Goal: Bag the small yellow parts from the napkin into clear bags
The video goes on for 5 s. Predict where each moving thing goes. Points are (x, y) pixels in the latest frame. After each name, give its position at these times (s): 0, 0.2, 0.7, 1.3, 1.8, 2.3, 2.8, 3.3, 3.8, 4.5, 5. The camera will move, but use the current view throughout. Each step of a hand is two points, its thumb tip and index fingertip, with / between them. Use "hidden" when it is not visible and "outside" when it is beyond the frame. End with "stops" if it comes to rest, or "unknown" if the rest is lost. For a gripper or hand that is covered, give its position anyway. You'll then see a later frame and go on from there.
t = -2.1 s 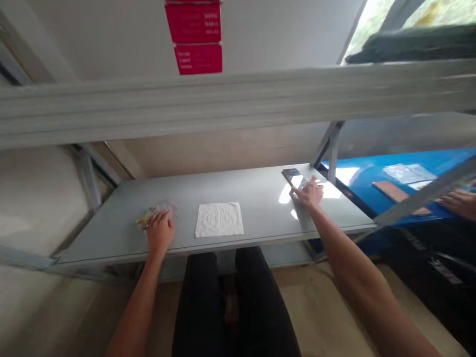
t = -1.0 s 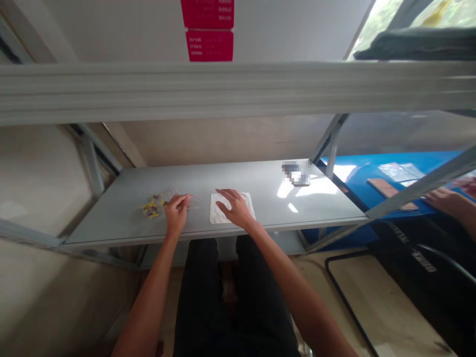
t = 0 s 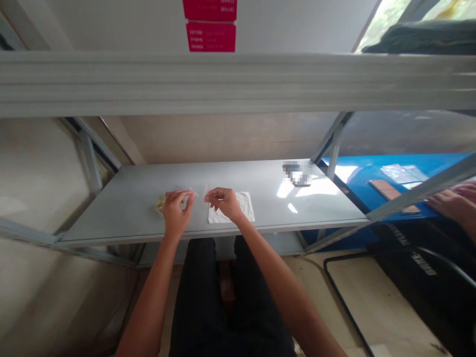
small clear zip bag: (187, 197) (200, 200) (203, 204) (211, 200) (212, 197) (221, 199) (227, 201) (271, 204) (264, 196) stops
left hand: (195, 196)/(195, 193) (208, 200)/(208, 198) (207, 202)/(208, 207) (208, 202)/(208, 208) (206, 197)/(205, 195) (210, 194)/(210, 189) (220, 203)/(221, 200) (192, 200)/(194, 197) (192, 203)/(193, 203) (194, 207)/(194, 206) (193, 207)/(190, 204)
right hand: (206, 197)/(208, 199) (209, 201)/(207, 203) (210, 204)/(208, 208) (215, 197)/(212, 196) (225, 194)/(220, 190) (234, 197)/(232, 198) (239, 193)/(239, 194) (278, 195)/(278, 193) (211, 199)/(209, 202) (193, 211)/(196, 215) (199, 211)/(197, 213)

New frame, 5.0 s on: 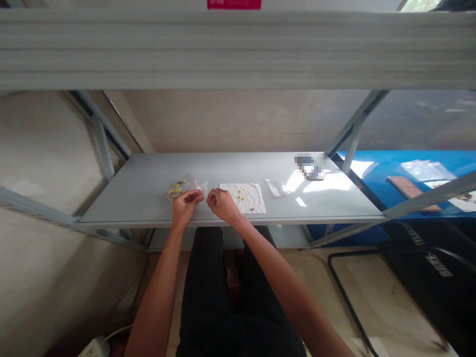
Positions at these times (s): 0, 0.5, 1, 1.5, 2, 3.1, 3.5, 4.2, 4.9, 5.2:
small clear zip bag: (202, 190) (199, 191) (202, 189) (205, 193) (210, 194) (211, 187) (229, 188) (235, 189) (284, 191) hidden
left hand: (204, 196)/(201, 192) (201, 194)/(201, 195) (205, 196)/(203, 195) (206, 197)/(206, 198) (209, 197)/(210, 201) (206, 185)/(206, 178) (224, 184)/(221, 177) (225, 183)/(221, 172) (197, 192)/(200, 190) (197, 187)/(196, 184)
right hand: (210, 199)/(208, 202) (254, 207)/(250, 210) (246, 197)/(243, 199) (208, 199)/(208, 200) (211, 201)/(207, 204) (219, 180)/(218, 180) (239, 184)/(239, 183) (244, 187)/(243, 189) (286, 186)/(285, 185) (253, 181)/(249, 183)

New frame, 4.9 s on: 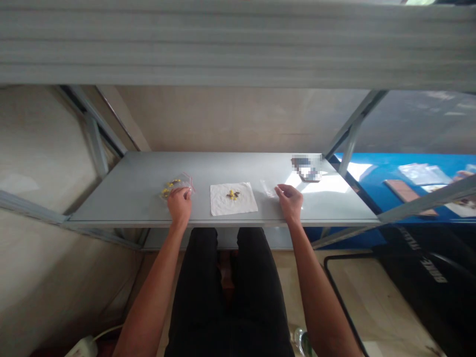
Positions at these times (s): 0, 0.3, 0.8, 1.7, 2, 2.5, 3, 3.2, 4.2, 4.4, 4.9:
small clear zip bag: hidden (182, 189) (196, 192) (201, 188) (199, 188) (224, 185) (226, 187) (227, 187) (264, 186) (263, 187) hidden
left hand: (189, 192)/(193, 190) (188, 187)/(188, 184) (201, 193)/(199, 191) (194, 190)/(198, 189) (193, 186)/(194, 178) (218, 180)/(217, 173) (216, 183)/(217, 181) (221, 189)/(222, 183) (216, 191)/(221, 189) (213, 192)/(219, 191) (213, 197)/(220, 196)
right hand: (278, 187)/(278, 186) (245, 182)/(241, 184) (200, 188)/(200, 193) (208, 188)/(205, 179) (214, 187)/(204, 184) (233, 185)/(231, 179) (236, 187)/(234, 188) (237, 188)/(234, 189) (266, 186)/(265, 180) (274, 184)/(279, 174) (267, 192)/(264, 186)

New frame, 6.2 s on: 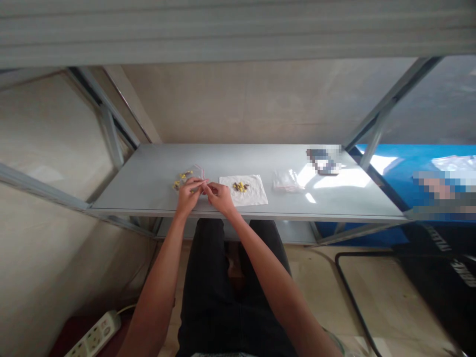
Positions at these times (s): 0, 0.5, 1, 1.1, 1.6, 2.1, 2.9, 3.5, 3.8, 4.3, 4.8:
small clear zip bag: (202, 185) (208, 186) (204, 188) (204, 187) (210, 170) (228, 176) (233, 182) (285, 181) (285, 181) hidden hidden
left hand: (205, 184)/(208, 181) (209, 188)/(210, 184) (199, 183)/(200, 185) (199, 184)/(200, 185) (207, 171)/(210, 170) (218, 172)/(218, 172) (224, 178)/(224, 173) (219, 179)/(222, 177) (206, 187)/(208, 178) (204, 188)/(204, 182) (211, 192)/(211, 189)
right hand: (203, 184)/(203, 193) (207, 183)/(209, 189) (208, 189)/(208, 194) (209, 189)/(208, 191) (225, 168)/(218, 163) (247, 175)/(241, 167) (244, 178)/(241, 180) (290, 174)/(297, 170) (302, 188)/(303, 183) (224, 189)/(223, 189) (210, 190)/(211, 193)

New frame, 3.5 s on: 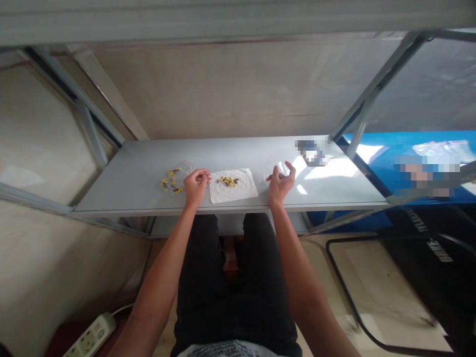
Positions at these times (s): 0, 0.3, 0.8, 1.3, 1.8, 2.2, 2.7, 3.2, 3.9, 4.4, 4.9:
small clear zip bag: hidden hidden (190, 184) (194, 188) (197, 188) (196, 186) (194, 181) (212, 174) (219, 178) (220, 178) (243, 171)
left hand: (207, 174)/(210, 172) (195, 183)/(196, 174) (192, 184)/(191, 178) (199, 188)/(200, 185) (197, 189)/(199, 193) (194, 189)/(193, 196) (185, 182)/(185, 173) (209, 175)/(208, 169) stops
right hand: (278, 166)/(285, 162) (290, 179)/(291, 174) (213, 184)/(211, 184) (198, 186)/(199, 189) (198, 186)/(199, 194) (202, 190)/(204, 196) (200, 180)/(204, 174) (226, 169)/(227, 162) (230, 175)/(229, 178) (231, 176)/(229, 178) (246, 164)/(243, 170)

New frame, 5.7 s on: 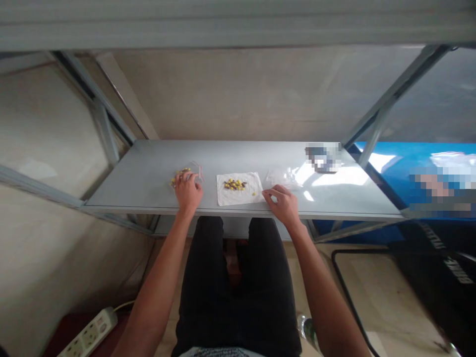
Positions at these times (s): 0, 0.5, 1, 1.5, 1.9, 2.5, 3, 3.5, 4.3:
small clear zip bag: hidden hidden (195, 182) (198, 182) (208, 184) (206, 184) (204, 176) (223, 177) (232, 177)
left hand: (200, 183)/(203, 178) (196, 183)/(199, 182) (201, 182)/(203, 183) (201, 183)/(206, 182) (208, 188)/(209, 191) (202, 185)/(203, 187) (200, 179)/(197, 169) (215, 177)/(211, 170) (216, 168)/(215, 162)
right hand: (265, 192)/(263, 194) (253, 190)/(251, 193) (210, 177)/(211, 186) (208, 184)/(208, 189) (212, 185)/(209, 192) (214, 187)/(213, 189) (212, 172)/(211, 170) (236, 170)/(233, 168) (242, 177)/(240, 178)

